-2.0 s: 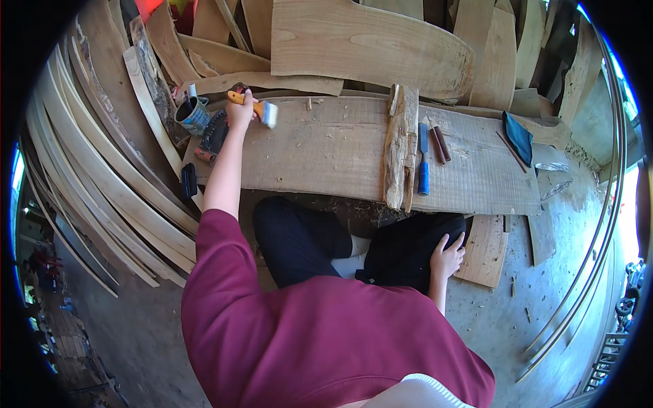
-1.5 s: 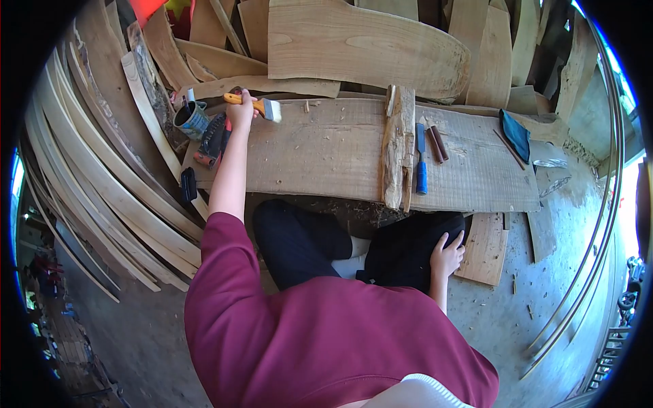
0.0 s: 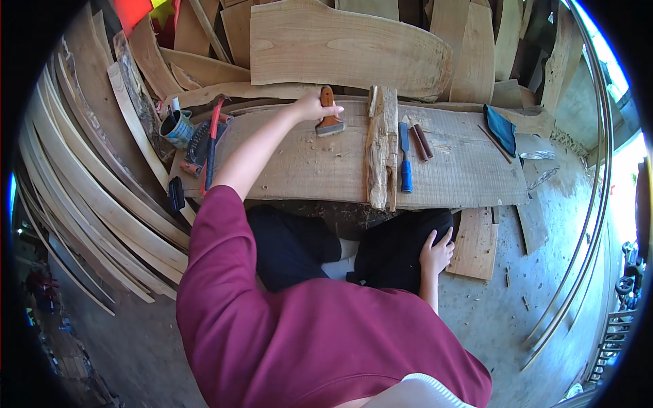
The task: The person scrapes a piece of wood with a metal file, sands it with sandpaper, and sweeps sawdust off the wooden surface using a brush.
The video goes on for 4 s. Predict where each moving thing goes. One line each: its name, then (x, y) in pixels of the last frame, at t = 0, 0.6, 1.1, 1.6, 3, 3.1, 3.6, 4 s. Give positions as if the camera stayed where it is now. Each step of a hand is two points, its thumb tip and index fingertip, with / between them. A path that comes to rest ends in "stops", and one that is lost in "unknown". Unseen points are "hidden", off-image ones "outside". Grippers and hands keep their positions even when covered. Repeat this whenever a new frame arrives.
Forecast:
wooden-handled paintbrush: (329, 114) (341, 117) (342, 122) (352, 121) (314, 165) (312, 183) (266, 169) (222, 173)
left hand: (342, 110)/(331, 116) (354, 116)/(348, 117) (347, 127)/(349, 125) (357, 116)/(350, 113) (319, 165)/(322, 162) (315, 183)/(319, 184) (262, 173)/(270, 176) (225, 153)/(219, 160)

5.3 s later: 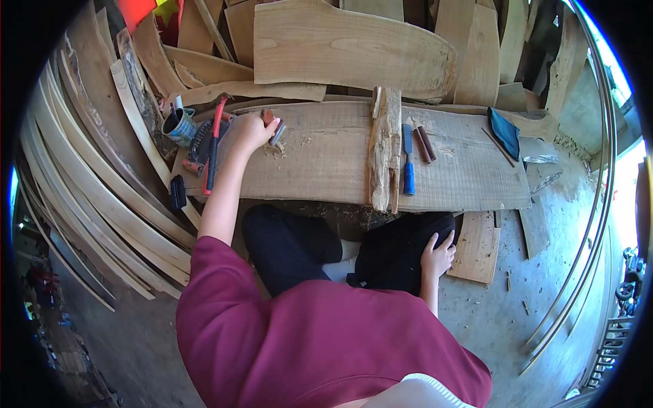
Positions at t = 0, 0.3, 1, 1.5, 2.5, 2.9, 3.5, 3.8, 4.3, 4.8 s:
wooden-handled paintbrush: (273, 126) (262, 104) (322, 109) (323, 97) (313, 150) (296, 150) (312, 132) (296, 137) (288, 124) (252, 128)
left hand: (274, 117)/(265, 122) (269, 103)/(263, 106) (324, 111)/(327, 108) (323, 86)/(326, 95) (318, 149)/(314, 148) (299, 150)/(295, 146) (316, 129)/(313, 131) (301, 132)/(292, 133) (293, 116)/(284, 117) (256, 114)/(245, 120)

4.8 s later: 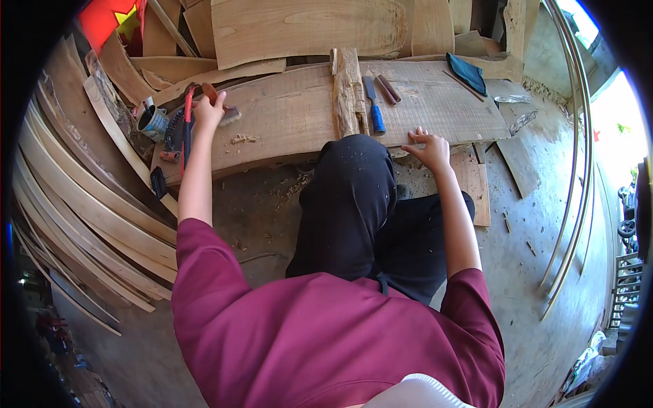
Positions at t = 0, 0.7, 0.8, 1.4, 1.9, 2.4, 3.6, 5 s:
wooden-handled paintbrush: (220, 106) (253, 116) (246, 123) (221, 130) (210, 143) (205, 142) (225, 209) (213, 224)
left hand: (222, 92)/(213, 101) (246, 105)/(247, 109) (245, 116)/(241, 118) (223, 117)/(216, 124) (216, 123)/(210, 133) (205, 130)/(199, 132) (235, 191)/(225, 191) (202, 210)/(204, 215)
right hand: (403, 149)/(411, 133) (402, 148)/(412, 133) (402, 148)/(412, 133) (402, 148)/(412, 133) (408, 145)/(412, 134) (409, 138)/(420, 141) (411, 142)/(415, 138) (417, 257)/(418, 262)

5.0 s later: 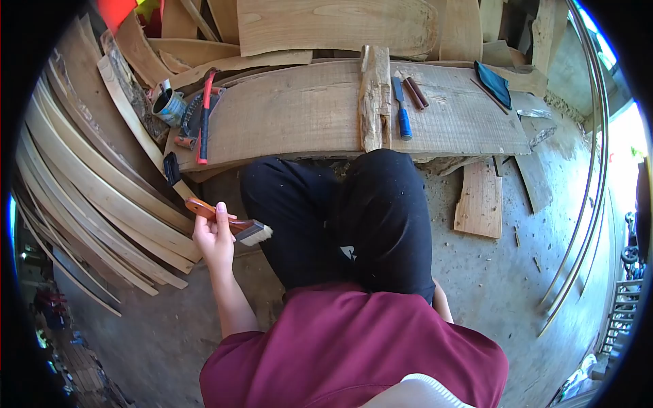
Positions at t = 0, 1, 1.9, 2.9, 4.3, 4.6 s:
wooden-handled paintbrush: (233, 222) (266, 224) (230, 115) stops
blue-handled metal file: (401, 106) (401, 106) (401, 106) (398, 104) (374, 132) (372, 123)
rough weathered piece of wood: (375, 98) (375, 98) (375, 98) (376, 96) (345, 92) (345, 91)
left hand: (220, 205)/(221, 209) (247, 207)/(250, 212) (206, 143)/(217, 135) (400, 156)/(399, 132) (371, 151)/(340, 105) (372, 149)/(340, 104)
right hand: (427, 263)/(428, 268) (434, 277)/(430, 282) (449, 237)/(442, 242) (400, 120)/(409, 122) (376, 151)/(380, 136) (375, 141)/(378, 128)

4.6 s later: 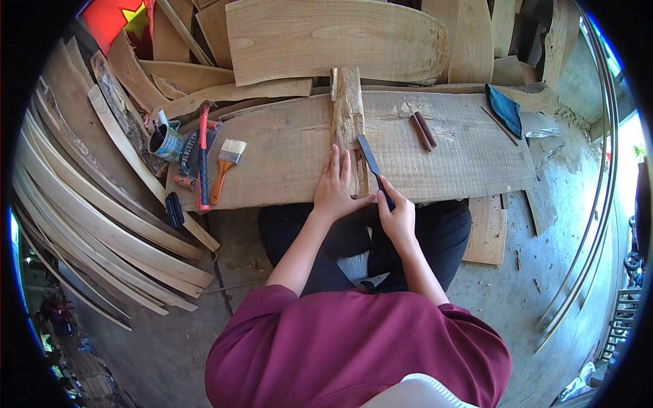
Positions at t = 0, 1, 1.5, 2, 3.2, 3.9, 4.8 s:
blue-handled metal file: (377, 174) (378, 186) stops
right hand: (380, 195)/(383, 179) (380, 205)/(383, 189) stops

